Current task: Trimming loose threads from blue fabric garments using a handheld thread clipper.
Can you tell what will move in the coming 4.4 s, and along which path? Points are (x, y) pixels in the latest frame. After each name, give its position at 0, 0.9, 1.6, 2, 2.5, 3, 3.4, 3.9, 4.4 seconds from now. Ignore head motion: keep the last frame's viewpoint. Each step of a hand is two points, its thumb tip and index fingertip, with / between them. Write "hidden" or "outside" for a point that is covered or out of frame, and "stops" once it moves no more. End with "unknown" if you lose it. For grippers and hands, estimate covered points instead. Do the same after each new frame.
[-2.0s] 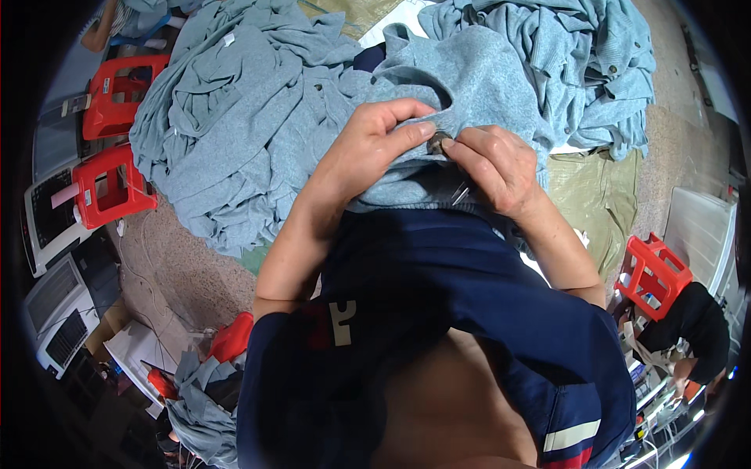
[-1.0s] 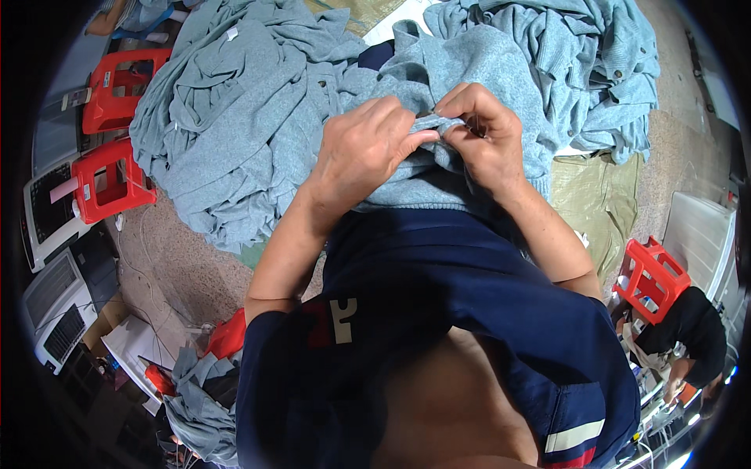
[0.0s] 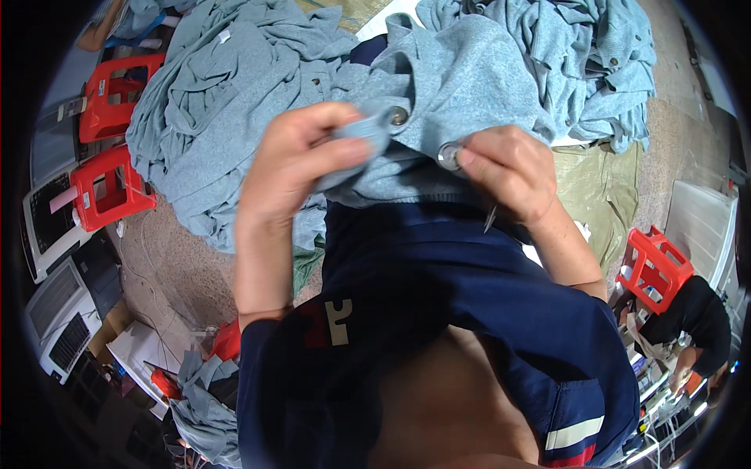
black thread clipper: (490, 216) (441, 164) (477, 143) (516, 160) (464, 221) (444, 164) (445, 163) (495, 158) (499, 158)
blue buttoned knit cardigan: (446, 106) (443, 80) (431, 104) (434, 113) (451, 97) (449, 81) (447, 80) (431, 116) (447, 112)
left hand: (364, 147)/(364, 137) (397, 158)/(379, 140) (363, 146)/(349, 139) (323, 172)/(305, 168) (429, 158)/(430, 148) (409, 165)/(393, 138) (407, 151)/(381, 155) (329, 159)/(324, 154) (320, 169)/(323, 169)
right hand: (464, 162)/(466, 153) (415, 146)/(422, 141) (474, 146)/(471, 123) (498, 143)/(496, 131) (449, 179)/(441, 166) (424, 149)/(421, 134) (422, 145)/(434, 136) (491, 170)/(494, 148) (496, 170)/(494, 148)

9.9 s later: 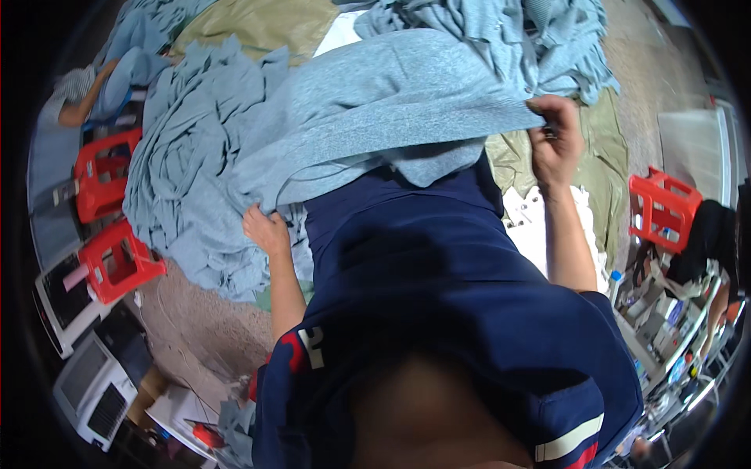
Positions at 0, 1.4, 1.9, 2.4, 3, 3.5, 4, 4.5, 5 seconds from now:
black thread clipper: (549, 131) (514, 96) (458, 116) (375, 154) (364, 181) (363, 147) (384, 147) (403, 145) (396, 177)
blue buttoned knit cardigan: (381, 111) (369, 122) (326, 121) (315, 114) (324, 103) (322, 102) (329, 103) (332, 118) (339, 119)
left hand: (271, 213)/(257, 202) (294, 126)/(293, 107) (314, 135)/(322, 138) (312, 144)/(311, 134) (325, 155)/(329, 141) (336, 153)/(320, 133) (346, 163)/(332, 150) (300, 179)/(294, 163) (245, 183)/(246, 176)
right hand: (525, 123)/(528, 104) (495, 104)/(490, 96) (421, 123)/(387, 116) (360, 140)/(333, 131) (353, 160)/(338, 153) (361, 145)/(345, 134) (362, 148)/(364, 138) (373, 149)/(378, 132) (400, 164)/(380, 150)

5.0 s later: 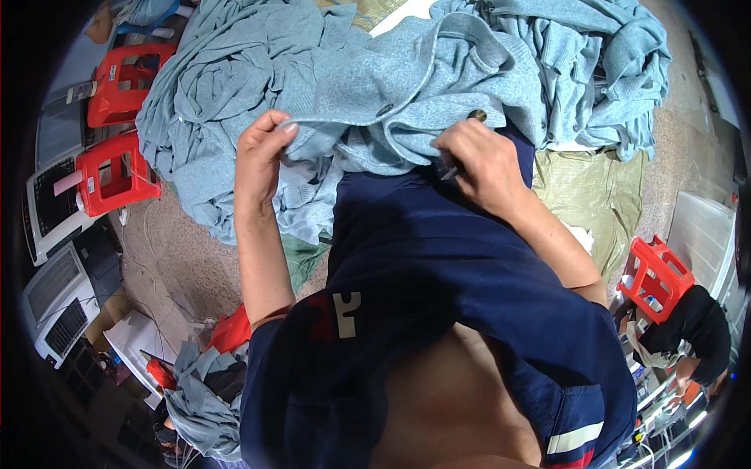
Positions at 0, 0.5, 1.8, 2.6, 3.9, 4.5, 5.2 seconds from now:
black thread clipper: (448, 170) (549, 155) (457, 146) (456, 169) (457, 176) (509, 165) (480, 110)
blue buttoned knit cardigan: (411, 94) (432, 85) (432, 86) (440, 90) (435, 95) (443, 93) (434, 94)
left hand: (286, 126)/(289, 119) (298, 109)/(296, 109) (421, 134)/(418, 132) (424, 155)/(421, 153) (427, 160)/(418, 164) (412, 143)/(412, 133) (367, 143)/(363, 138)
right hand: (454, 159)/(443, 139) (549, 146)/(538, 132) (443, 147)/(446, 135) (438, 165)/(449, 153) (448, 169)/(456, 162) (499, 140)/(501, 132) (478, 112)/(479, 89)

